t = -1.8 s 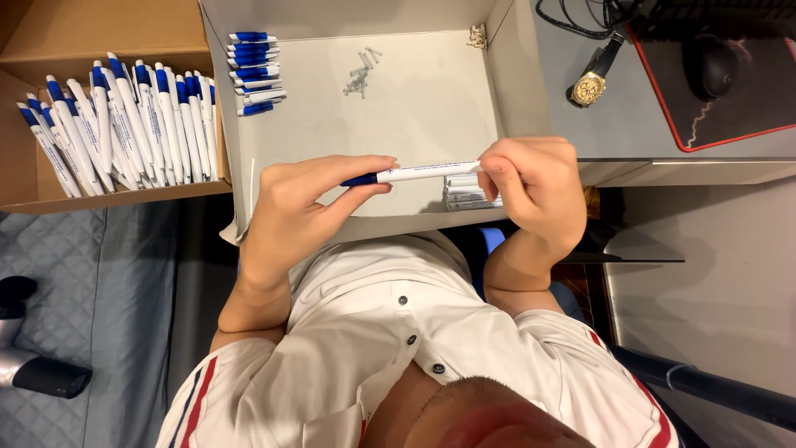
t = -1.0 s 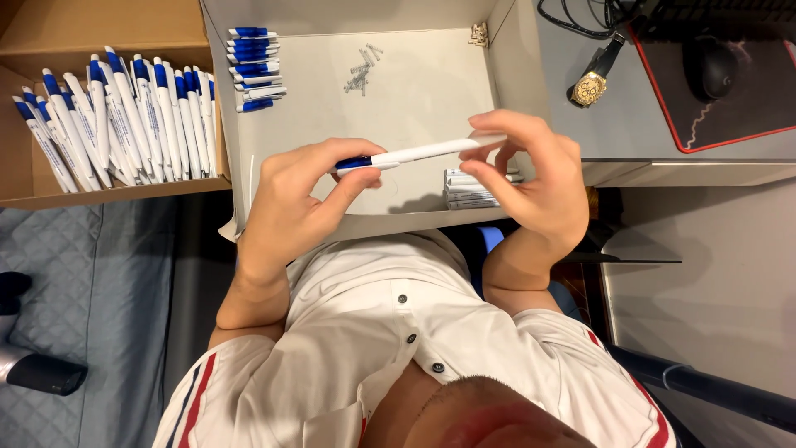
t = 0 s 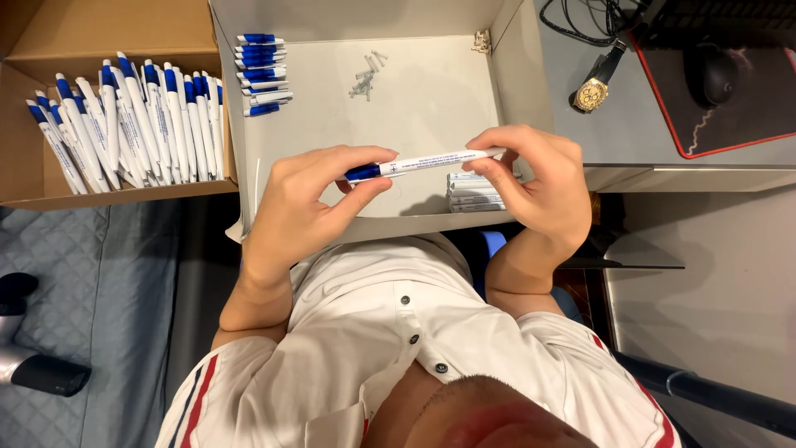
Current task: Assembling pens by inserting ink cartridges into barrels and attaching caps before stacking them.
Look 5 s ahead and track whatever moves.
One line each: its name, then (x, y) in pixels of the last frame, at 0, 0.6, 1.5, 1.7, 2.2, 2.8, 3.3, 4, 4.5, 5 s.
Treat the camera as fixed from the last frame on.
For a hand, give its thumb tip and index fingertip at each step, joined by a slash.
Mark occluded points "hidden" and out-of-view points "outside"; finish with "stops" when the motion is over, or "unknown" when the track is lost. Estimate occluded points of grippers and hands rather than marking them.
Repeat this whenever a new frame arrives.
white pen with blue cap: (420, 163) (420, 165) (425, 169) (424, 172) (429, 185) (431, 180) (431, 179) (428, 182) (427, 174) (425, 182)
left hand: (387, 181)/(390, 160) (390, 182)/(394, 160) (388, 176)/(390, 163) (390, 188)/(390, 169) (385, 205)/(385, 179) (384, 189)/(384, 177) (384, 185)/(383, 176) (385, 191)/(384, 181) (382, 189)/(379, 175) (387, 196)/(382, 177)
right hand: (475, 153)/(475, 152) (481, 153)/(479, 162) (483, 171)/(477, 167) (483, 165)/(482, 159) (502, 169)/(497, 164) (501, 175)/(496, 184) (511, 179)/(489, 183) (500, 174)/(489, 184) (488, 184)/(481, 168) (485, 179)/(482, 181)

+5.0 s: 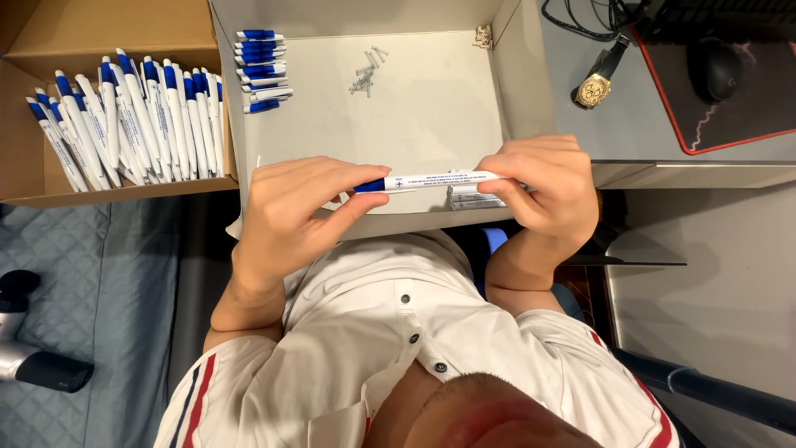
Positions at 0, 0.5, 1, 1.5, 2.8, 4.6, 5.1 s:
white pen with blue cap: (425, 180) (379, 165) (105, 117) (144, 109) (172, 90) stops
left hand: (387, 195)/(382, 176) (345, 173)/(336, 160) (61, 47)/(54, 53) (135, 52)/(123, 45) (101, 111)/(90, 111) unknown
right hand: (485, 177)/(482, 180) (479, 165)/(468, 152) (483, 165)/(473, 156) (486, 162)/(480, 153) (474, 167)/(472, 165) (474, 151)/(481, 147) (474, 155)/(480, 154)

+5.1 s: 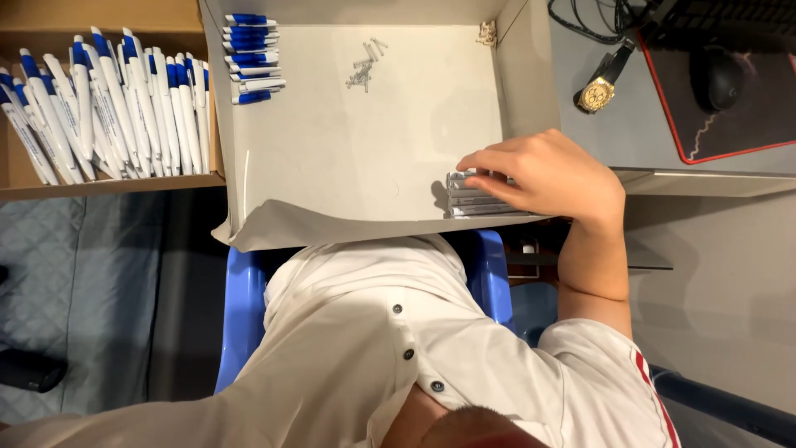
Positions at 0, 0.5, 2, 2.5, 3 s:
right hand: (468, 179)/(475, 177) (469, 181)/(476, 179) (465, 174)/(471, 170) (460, 168)/(454, 170) (460, 172)/(450, 170)

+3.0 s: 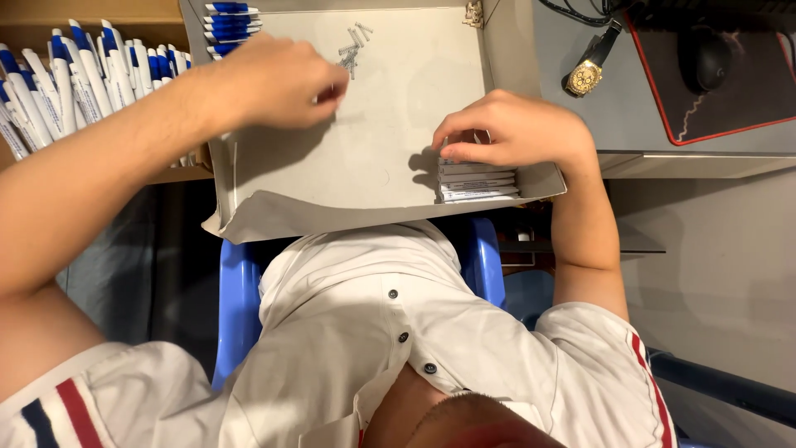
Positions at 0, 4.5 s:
left hand: (328, 100)/(318, 109) (369, 40)/(369, 40)

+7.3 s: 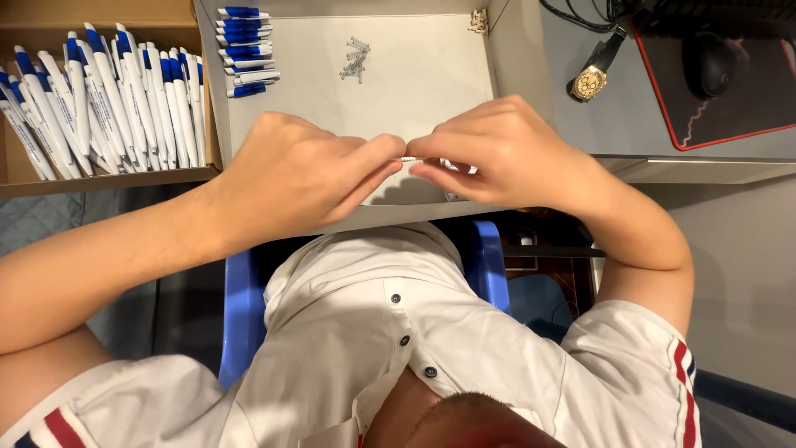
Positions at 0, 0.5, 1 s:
thin white ink cartridge: (400, 159) (351, 147) (350, 147)
small metal spring: (412, 159) (374, 145) (374, 145)
left hand: (390, 158)/(370, 160) (349, 146)/(340, 145) (347, 144)/(337, 145)
right hand: (412, 168)/(414, 156) (458, 161)/(447, 141) (461, 158)/(469, 157)

